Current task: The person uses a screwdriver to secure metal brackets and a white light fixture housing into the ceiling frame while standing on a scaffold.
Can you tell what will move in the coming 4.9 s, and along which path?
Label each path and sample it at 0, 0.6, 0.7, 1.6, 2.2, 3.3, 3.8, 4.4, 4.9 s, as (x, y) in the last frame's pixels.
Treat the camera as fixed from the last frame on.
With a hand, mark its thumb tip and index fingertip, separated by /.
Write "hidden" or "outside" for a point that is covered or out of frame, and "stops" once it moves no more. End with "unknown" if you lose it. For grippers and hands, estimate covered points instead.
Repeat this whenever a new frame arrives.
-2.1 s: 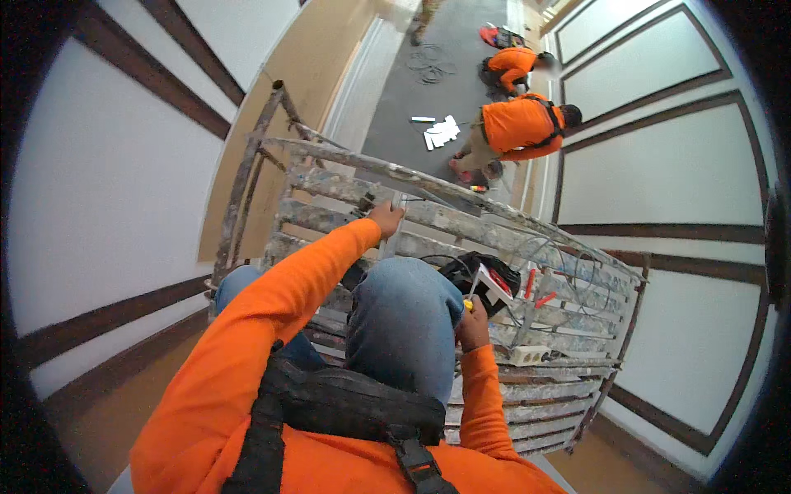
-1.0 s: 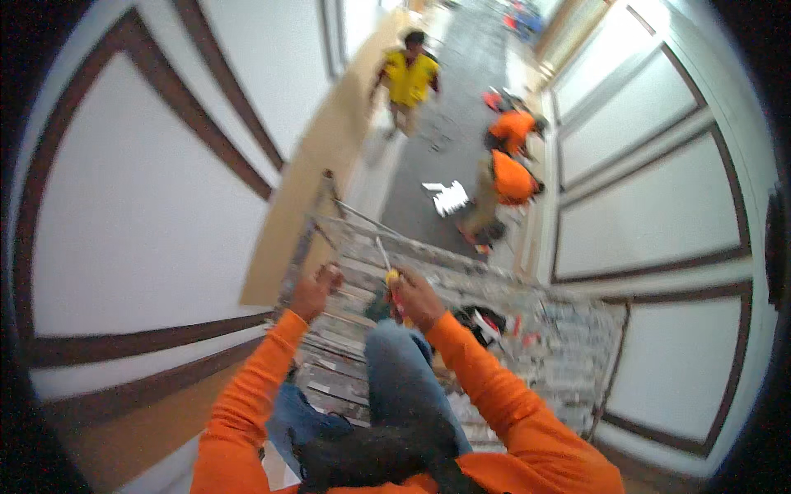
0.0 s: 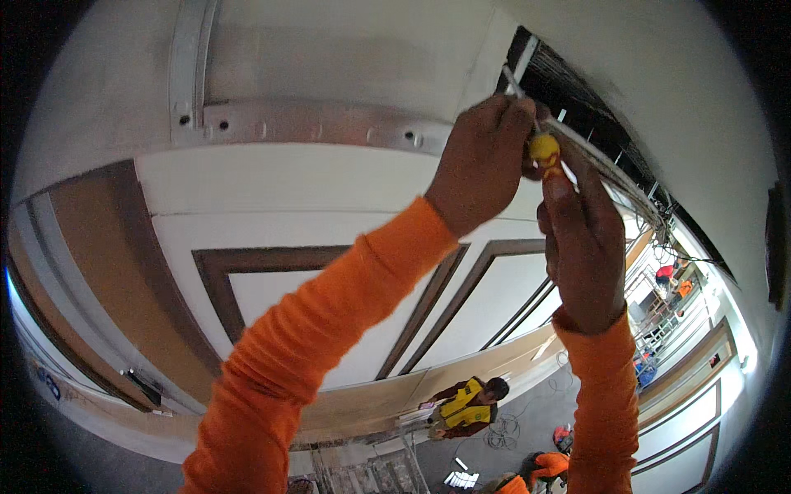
red and yellow screwdriver: (544, 149) (536, 76) (537, 73) (548, 46) (535, 62) (537, 59) (526, 64) (544, 47) (523, 72)
left hand: (536, 129)/(532, 116) (526, 56)/(519, 67) (522, 63)/(526, 58) (545, 39)/(542, 49) (533, 44)/(531, 60) (532, 60)/(532, 46) (521, 38)/(525, 51) (529, 36)/(532, 40) (521, 59)/(519, 62)
right hand: (558, 183)/(549, 150) (556, 84)/(540, 86) (559, 83)/(545, 83) (588, 57)/(556, 63) (557, 66)/(535, 71) (556, 68)/(535, 67) (536, 60)/(529, 45) (566, 60)/(547, 52) (531, 74)/(516, 63)

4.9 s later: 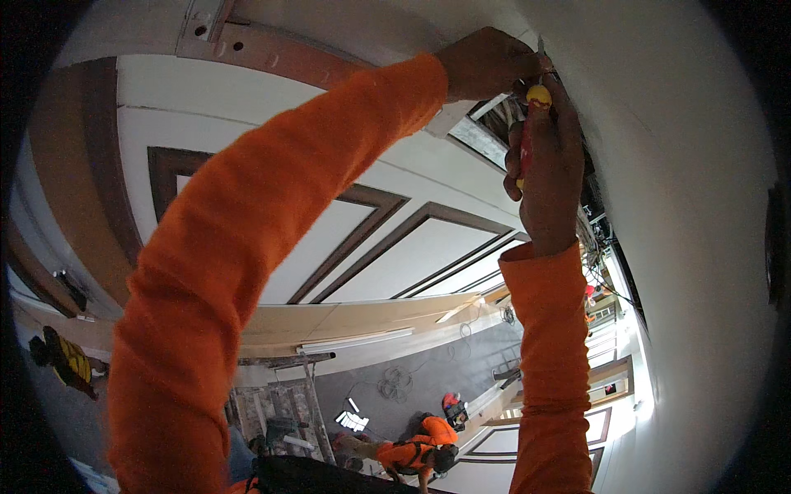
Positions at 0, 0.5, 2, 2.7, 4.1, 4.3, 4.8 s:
red and yellow screwdriver: (538, 96) (526, 92) (523, 100) (543, 93) (546, 83) (530, 81) (547, 108)
left hand: (541, 80)/(537, 79) (537, 73)/(539, 69) (521, 80)/(531, 76) (540, 85)/(538, 77) (536, 67)/(545, 50) (531, 69)/(540, 51) (542, 72)/(538, 78)
right hand: (544, 104)/(536, 85) (523, 94)/(532, 75) (513, 112)/(532, 79) (543, 95)/(532, 86) (543, 87)/(532, 78) (520, 85)/(517, 72) (558, 117)/(544, 119)

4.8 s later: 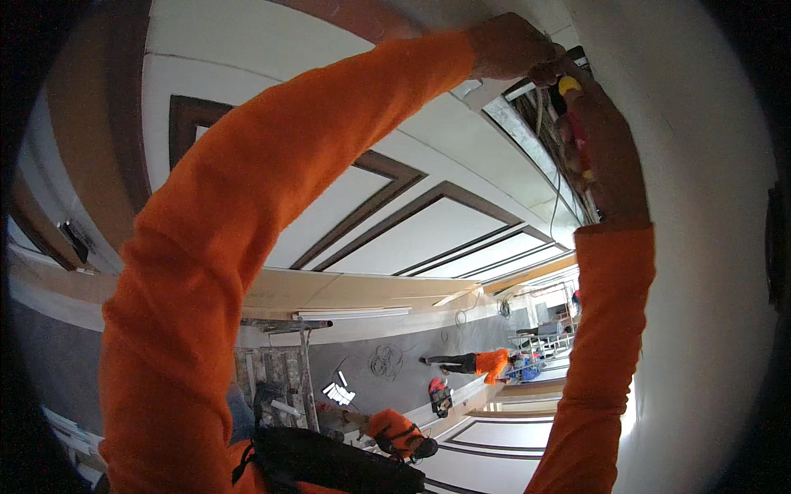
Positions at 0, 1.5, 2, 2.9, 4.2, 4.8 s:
red and yellow screwdriver: (569, 86) (568, 51) (547, 51) (566, 87) (558, 81) (565, 78)
left hand: (566, 54)/(562, 60) (565, 41)/(556, 34) (561, 29)/(555, 31) (548, 48)/(539, 42) (553, 61)/(557, 57) (558, 54)/(558, 52)
right hand: (579, 96)/(565, 97) (561, 55)/(556, 50) (542, 59)/(551, 32) (563, 95)/(554, 74) (562, 76)/(562, 56) (564, 71)/(560, 55)

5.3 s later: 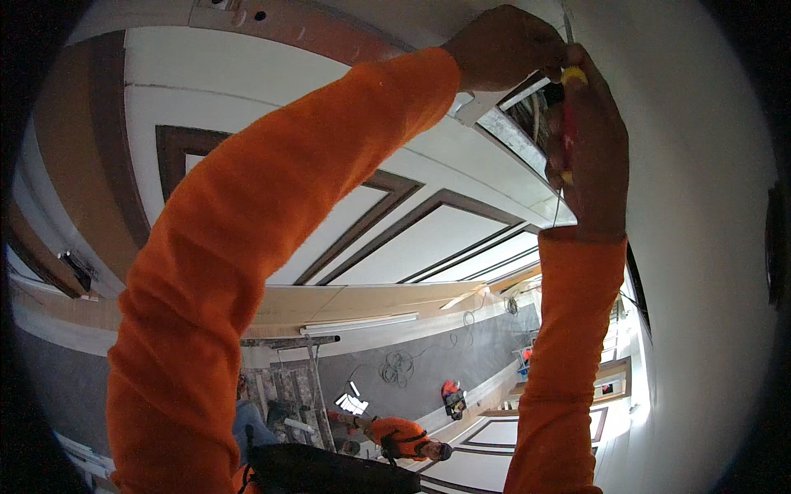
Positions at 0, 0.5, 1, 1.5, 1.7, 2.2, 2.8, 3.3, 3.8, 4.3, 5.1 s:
red and yellow screwdriver: (573, 77) (582, 79) (578, 76) (577, 83) (581, 101) (573, 99) (569, 97) (574, 84) (575, 108) (575, 85) (572, 78)
right hand: (580, 80)/(565, 65) (584, 87)/(574, 63) (582, 96)/(573, 70) (577, 91)/(573, 69) (580, 93)/(572, 69) (575, 93)/(560, 78) (570, 92)/(568, 73) (584, 82)/(564, 69) (585, 95)/(559, 83) (583, 88)/(561, 74) (595, 85)/(568, 61)

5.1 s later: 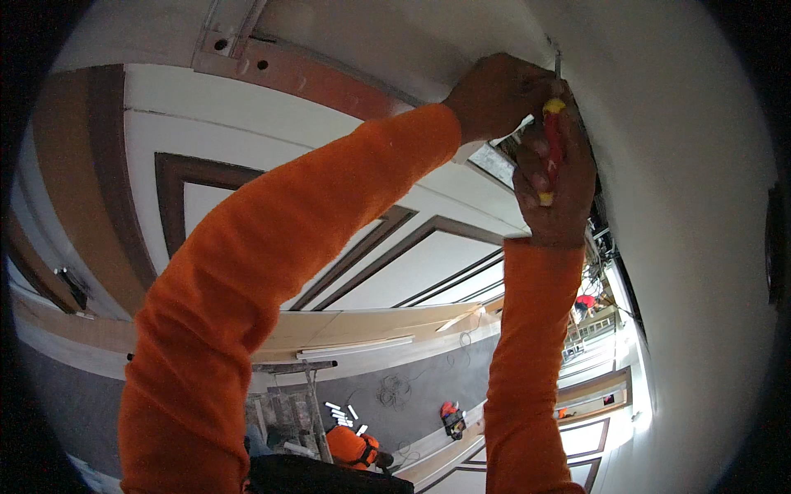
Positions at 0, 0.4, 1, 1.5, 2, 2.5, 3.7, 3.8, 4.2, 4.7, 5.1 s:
red and yellow screwdriver: (554, 107) (550, 110) (560, 135) (557, 112) (554, 115) (554, 119) (570, 117) (563, 116) (568, 106) (569, 105) (573, 93)
right hand: (577, 114)/(549, 90) (565, 108)/(542, 92) (555, 138)/(557, 109) (558, 120)/(554, 95) (559, 119)/(549, 97) (551, 118)/(552, 93) (573, 121)/(559, 94) (563, 119)/(556, 91) (559, 109)/(558, 79) (560, 113)/(554, 94) (577, 101)/(558, 90)

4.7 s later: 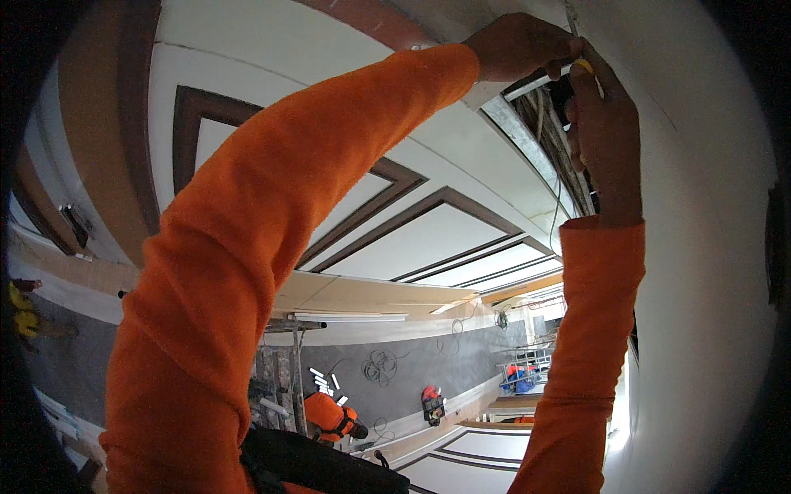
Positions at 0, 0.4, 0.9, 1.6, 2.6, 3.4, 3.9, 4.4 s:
red and yellow screwdriver: (582, 68) (587, 59) (581, 74) (578, 82) (540, 61) (531, 77) (539, 71) (562, 60)
left hand: (569, 57)/(575, 57) (577, 55)/(575, 59) (532, 63)/(543, 59) (549, 25)/outside outside outside outside (528, 2)/outside
right hand: (572, 71)/(569, 58) (590, 64)/(574, 57) (573, 82)/(567, 70) (577, 82)/(567, 78) (532, 64)/(556, 43) (524, 64)/(550, 42) (536, 68)/(556, 48) (558, 56)/(550, 43)

